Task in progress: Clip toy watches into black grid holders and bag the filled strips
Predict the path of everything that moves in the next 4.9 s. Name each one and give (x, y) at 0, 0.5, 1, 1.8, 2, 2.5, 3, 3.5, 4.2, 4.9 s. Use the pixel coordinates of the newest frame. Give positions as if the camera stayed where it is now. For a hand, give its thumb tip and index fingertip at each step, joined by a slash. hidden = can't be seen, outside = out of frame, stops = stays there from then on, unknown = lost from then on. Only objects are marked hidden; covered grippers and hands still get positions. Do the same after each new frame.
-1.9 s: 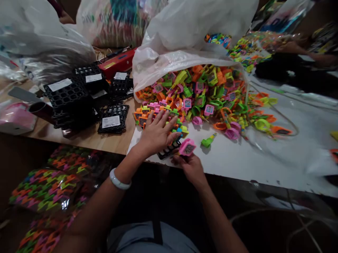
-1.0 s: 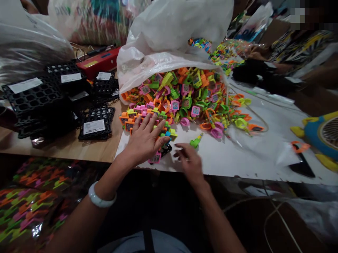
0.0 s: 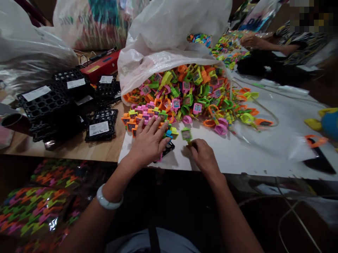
green toy watch: (186, 134) (168, 154) hidden hidden hidden hidden hidden hidden hidden hidden
green toy watch: hidden hidden hidden hidden (187, 129) (186, 136) (170, 149) (169, 153) hidden hidden
pink toy watch: (223, 122) (223, 122) (223, 122) (223, 122) (223, 122) (223, 122) (223, 122) (223, 122) (224, 123) (197, 143)
left hand: (170, 137)/(168, 123) (169, 138)/(167, 123) (172, 137)/(170, 122) (171, 137)/(170, 123) (171, 137)/(170, 123) (170, 137)/(169, 122) (169, 137)/(169, 123) (175, 140)/(181, 131) (175, 139)/(177, 127) (175, 139)/(176, 127)
right hand: (187, 146)/(189, 147) (163, 157)/(160, 155) (183, 134)/(179, 132) (185, 126)/(177, 121) (197, 128)/(191, 120) (176, 146)/(178, 144) (165, 154)/(162, 150) (163, 155)/(162, 144) (213, 132)/(212, 127) (203, 139)/(203, 135)

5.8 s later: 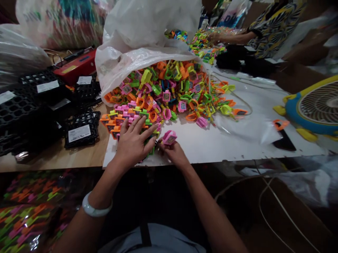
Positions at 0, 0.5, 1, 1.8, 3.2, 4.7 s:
black grid holder full of toy watches: (131, 129) (132, 129) (129, 128) (115, 131) (115, 131) (118, 129)
pink toy watch: (169, 138) (165, 141) (163, 152) (160, 175) (162, 148) hidden
left hand: (155, 136)/(158, 125) (156, 136)/(157, 125) (164, 134)/(165, 127) (153, 134)/(153, 125) (155, 136)/(153, 125) (153, 141)/(154, 139)
right hand: (159, 144)/(159, 143) (156, 146)/(156, 147) (151, 147)/(146, 142) (163, 139)/(161, 141) (169, 149)/(169, 150) (148, 149)/(149, 149)

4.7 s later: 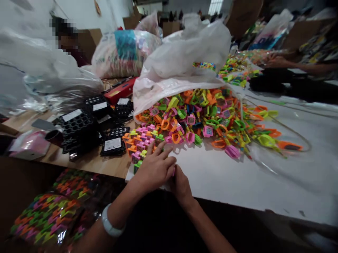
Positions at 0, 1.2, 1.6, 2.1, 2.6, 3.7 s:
black grid holder full of toy watches: (145, 148) (148, 155) stops
clear plastic bag: hidden (311, 182) (280, 199) (240, 220) (196, 200) (135, 122)
left hand: (175, 164)/(177, 162) (244, 183)/(236, 187) (245, 182)/(234, 186) (239, 188)/(225, 199) (193, 168)/(188, 168) (125, 144)/(127, 136)
right hand: (169, 171)/(169, 171) (283, 176)/(281, 186) (245, 202)/(249, 194) (233, 201)/(231, 200) (195, 184)/(200, 169) (155, 124)/(148, 119)

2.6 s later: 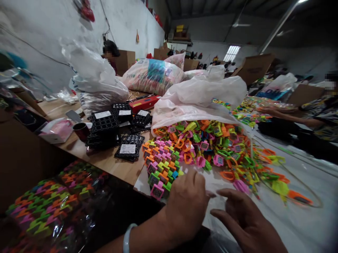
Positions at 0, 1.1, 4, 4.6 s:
black grid holder full of toy watches: (163, 166) (163, 166) outside (186, 246)
pink toy watch: (157, 191) (157, 191) outside outside
green toy watch: (169, 190) (169, 190) outside outside
green toy watch: (175, 190) (175, 190) hidden outside
pink toy watch: (187, 187) (187, 187) hidden outside
clear plastic bag: (211, 221) (155, 133) (176, 183) (182, 191)
left hand: (212, 189)/(205, 188) (142, 150)/(144, 144) (153, 213)/(154, 220) (153, 213)/(156, 215)
right hand: (212, 205)/(215, 192) (172, 140)/(167, 134) unknown

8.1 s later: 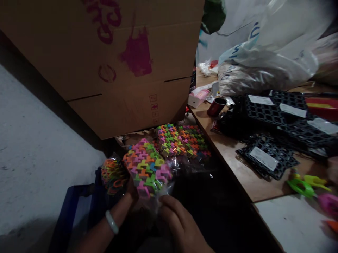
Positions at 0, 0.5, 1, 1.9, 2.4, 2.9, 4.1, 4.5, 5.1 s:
black grid holder full of toy watches: (147, 167) (159, 156) (167, 148) hidden hidden hidden hidden hidden hidden
clear plastic bag: (151, 179) (163, 166) (171, 157) hidden hidden hidden hidden hidden hidden
black grid holder: hidden hidden hidden (272, 153) outside outside outside outside outside
pink toy watch: hidden hidden hidden hidden hidden hidden outside outside (327, 237)
right hand: (168, 223)/(158, 207) (220, 221)/(217, 210) (275, 242)/(267, 226) outside outside outside outside/(337, 248) (334, 248)/(337, 244) outside

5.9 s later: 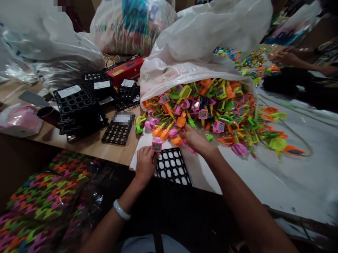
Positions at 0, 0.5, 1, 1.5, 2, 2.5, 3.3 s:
orange toy watch: hidden hidden (176, 142) (167, 145) stops
pink toy watch: hidden hidden (194, 142) (194, 142) (194, 142) (191, 137) (182, 147)

